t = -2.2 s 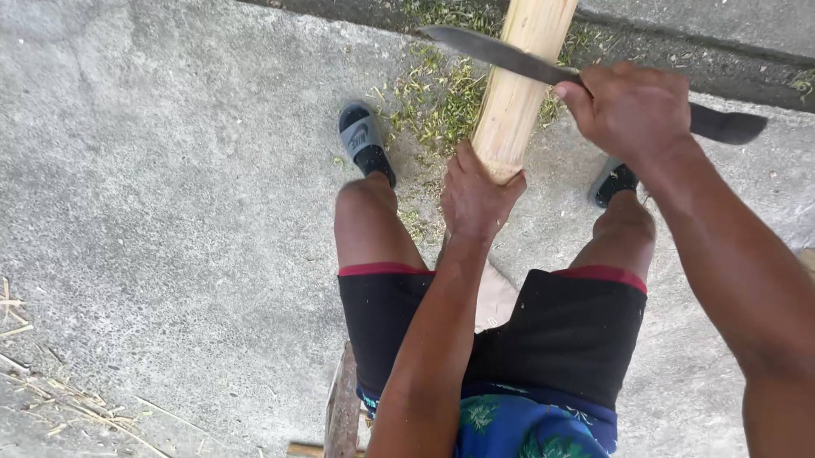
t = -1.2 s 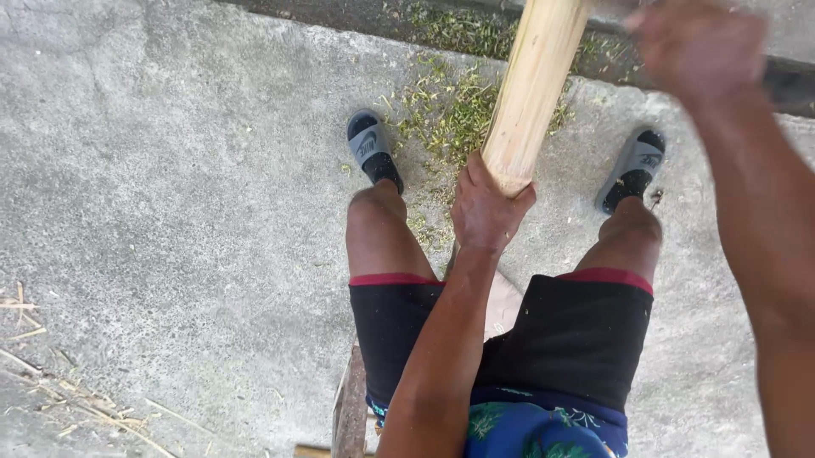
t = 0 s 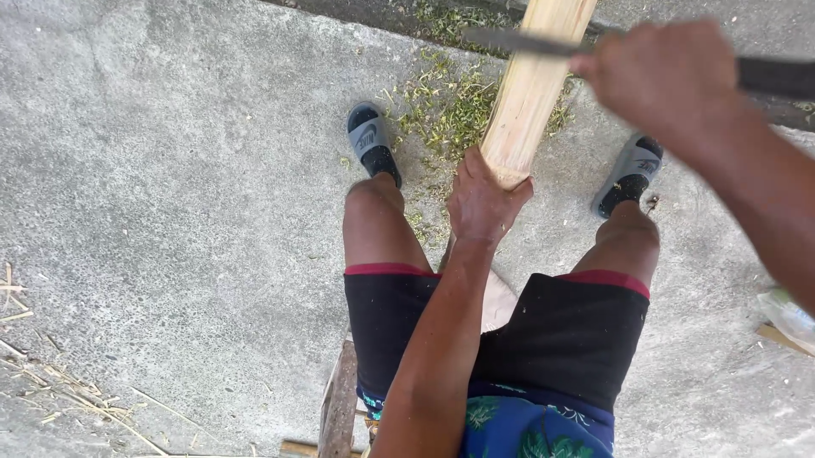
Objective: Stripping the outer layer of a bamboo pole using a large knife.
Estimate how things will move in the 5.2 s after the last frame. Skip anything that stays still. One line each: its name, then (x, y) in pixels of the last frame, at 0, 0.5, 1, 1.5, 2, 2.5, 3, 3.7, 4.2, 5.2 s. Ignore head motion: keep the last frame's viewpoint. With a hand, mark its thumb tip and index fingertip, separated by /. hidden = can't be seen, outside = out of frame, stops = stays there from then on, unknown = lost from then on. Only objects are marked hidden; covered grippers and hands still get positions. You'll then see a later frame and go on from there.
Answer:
large knife with dark handle: (579, 52) (590, 17) (633, 59) (622, 125) (568, 211) (557, 176) (574, 182) (638, 40) (618, 65) (580, 138)
partly stripped bamboo pole: (532, 89) (525, 94) (542, 116) (538, 124) (552, 118) (549, 103) (560, 94) (556, 124) stops
left hand: (531, 186)/(475, 149) (527, 187)/(468, 149) (520, 221)/(506, 194) (538, 246)/(484, 204) (561, 238)/(504, 189) (563, 208)/(504, 173) (540, 229)/(505, 191) (619, 32)/outside (598, 66)/(575, 21) (570, 142)/(535, 102)
right hand: (585, 64)/(624, 70) (628, 32)/(658, 36) (649, 63)/(617, 97) (625, 150)/(613, 161) (558, 220)/(580, 217) (552, 189)/(566, 191) (571, 196)/(578, 183) (628, 55)/(648, 71) (610, 83)/(624, 97) (574, 148)/(588, 165)

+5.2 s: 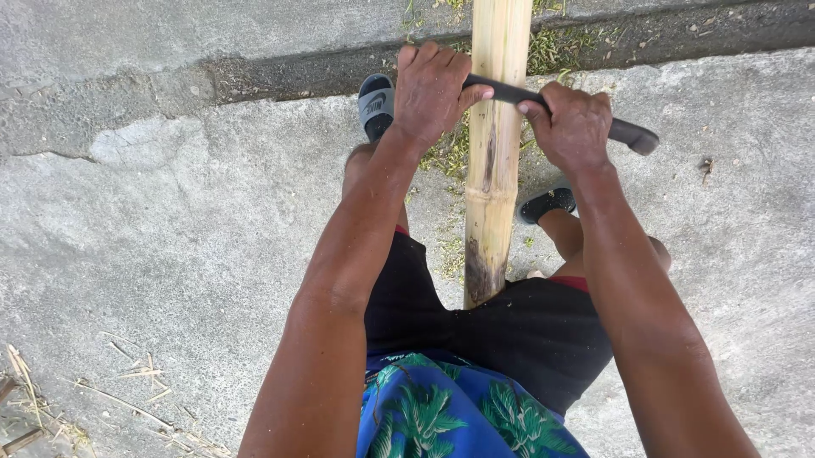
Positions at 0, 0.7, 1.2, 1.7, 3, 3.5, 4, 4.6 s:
large knife with dark handle: (514, 94) (512, 89) (517, 41) outside (499, 126) (566, 66) outside (502, 145)

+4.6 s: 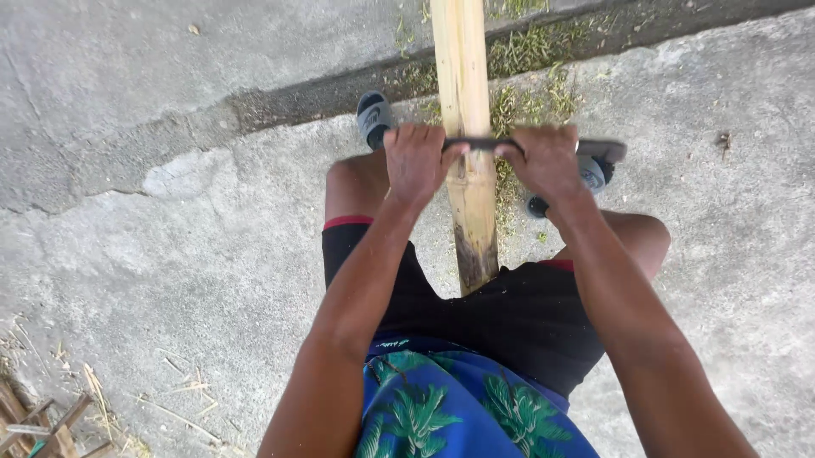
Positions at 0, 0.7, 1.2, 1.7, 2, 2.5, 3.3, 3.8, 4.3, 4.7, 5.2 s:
large knife with dark handle: (494, 144) (490, 20) (486, 17) (490, 165) (487, 86) outside (494, 108) (500, 197) (496, 169) (494, 166) (489, 187)
left hand: (468, 149)/(438, 148) (466, 22)/(432, 19) (465, 17)/outside (466, 163)/(437, 161) (459, 85)/(429, 88) outside (465, 122)/(436, 126) (477, 196)/(452, 192) (475, 158)/(447, 150) (476, 168)/(448, 160) (470, 179)/(445, 163)
right hand: (493, 150)/(513, 158) (494, 31)/(513, 45) (493, 31)/(513, 38) (493, 166)/(513, 168) (488, 91)/(516, 101) outside (495, 126)/(521, 132) (506, 197)/(524, 196) (500, 172)/(520, 182) (498, 174)/(513, 183) (492, 192)/(506, 200)

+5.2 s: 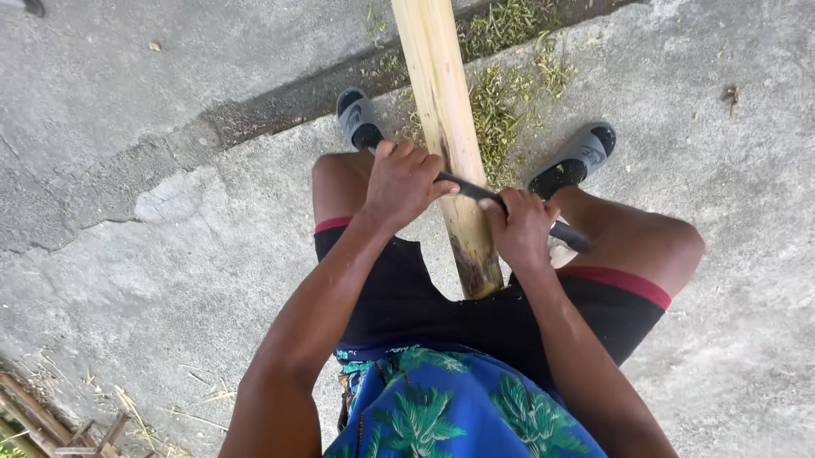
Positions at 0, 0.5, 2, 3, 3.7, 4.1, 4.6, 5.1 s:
large knife with dark handle: (480, 193) (476, 169) (674, 216) (470, 50) (463, 40) (502, 20) (527, 5) (481, 60)
partly stripped bamboo pole: (442, 95) (442, 95) (441, 55) (439, 55) (434, 50) (438, 49) (433, 50) (431, 56)
left hand: (458, 189)/(430, 175) (457, 173)/(429, 163) (479, 72)/(417, 89) (436, 74)/(424, 96) stops
right hand: (484, 198)/(500, 203) (482, 179)/(497, 187) (665, 230)/(671, 242) (477, 73)/(498, 80) (476, 57)/(500, 68) (502, 52)/(522, 73) (526, 36)/(536, 62) (494, 79)/(511, 91)

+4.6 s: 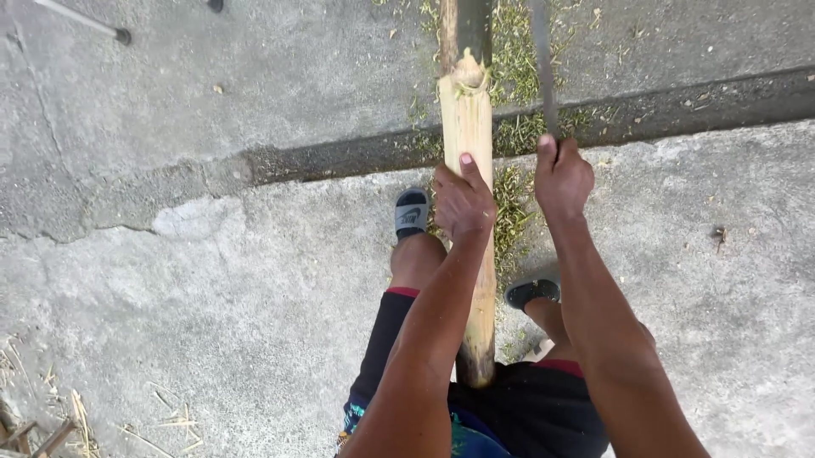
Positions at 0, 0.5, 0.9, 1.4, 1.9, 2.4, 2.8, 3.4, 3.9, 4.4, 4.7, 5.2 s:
large knife with dark handle: (550, 114) (504, 147) (499, 151) (507, 137) (541, 128) (493, 93) (480, 83) (508, 51) (481, 75) (489, 77) (506, 66) (521, 42)
partly stripped bamboo pole: (466, 131) (464, 136) (464, 134) (467, 130) (464, 135) (474, 115) (458, 108) (464, 105) (459, 99) stops
left hand: (467, 151)/(447, 169) (465, 153)/(446, 168) (463, 151)/(445, 166) (466, 152)/(447, 165) (495, 189)/(435, 167) (499, 208)/(464, 188) (486, 213)/(441, 197) (490, 205)/(444, 191) (495, 204)/(446, 188) (489, 203)/(440, 191) (492, 202)/(439, 187) (488, 195)/(438, 183)
right hand: (545, 137)/(550, 159) (512, 166)/(525, 178) (508, 168)/(520, 180) (511, 160)/(527, 175) (523, 132)/(534, 137) (508, 122)/(528, 133) (492, 120)/(517, 126) (508, 96)/(530, 108) (498, 95)/(532, 101) (503, 81)/(517, 92) (514, 80)/(521, 92) (516, 87)/(541, 99)

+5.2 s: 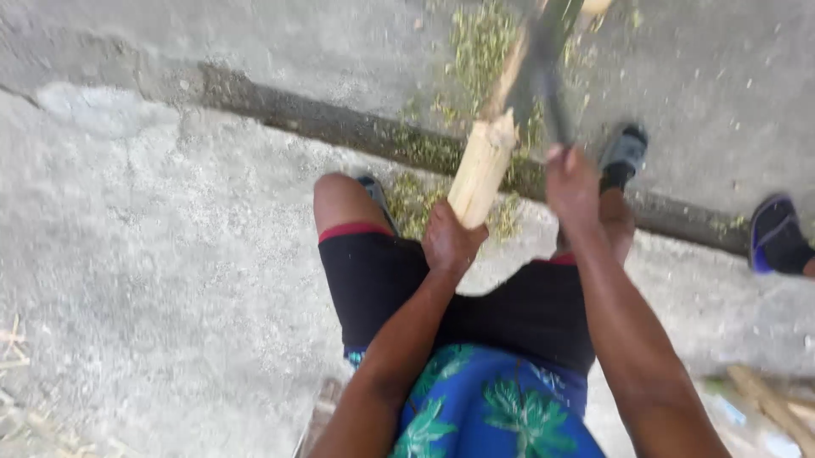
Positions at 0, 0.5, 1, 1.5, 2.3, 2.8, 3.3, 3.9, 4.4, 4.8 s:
large knife with dark handle: (558, 125) (518, 148) (601, 103) (523, 143) (577, 114) (557, 113) (511, 141) (572, 101) (526, 112) (530, 116)
right hand: (542, 154)/(551, 170) (544, 150)/(553, 164) (568, 132)/(569, 155) (535, 159)/(553, 170) (574, 138)/(571, 148) (538, 143)/(546, 160) (531, 141)/(540, 164) (562, 122)/(556, 133) (544, 130)/(550, 146) (524, 144)/(538, 164)

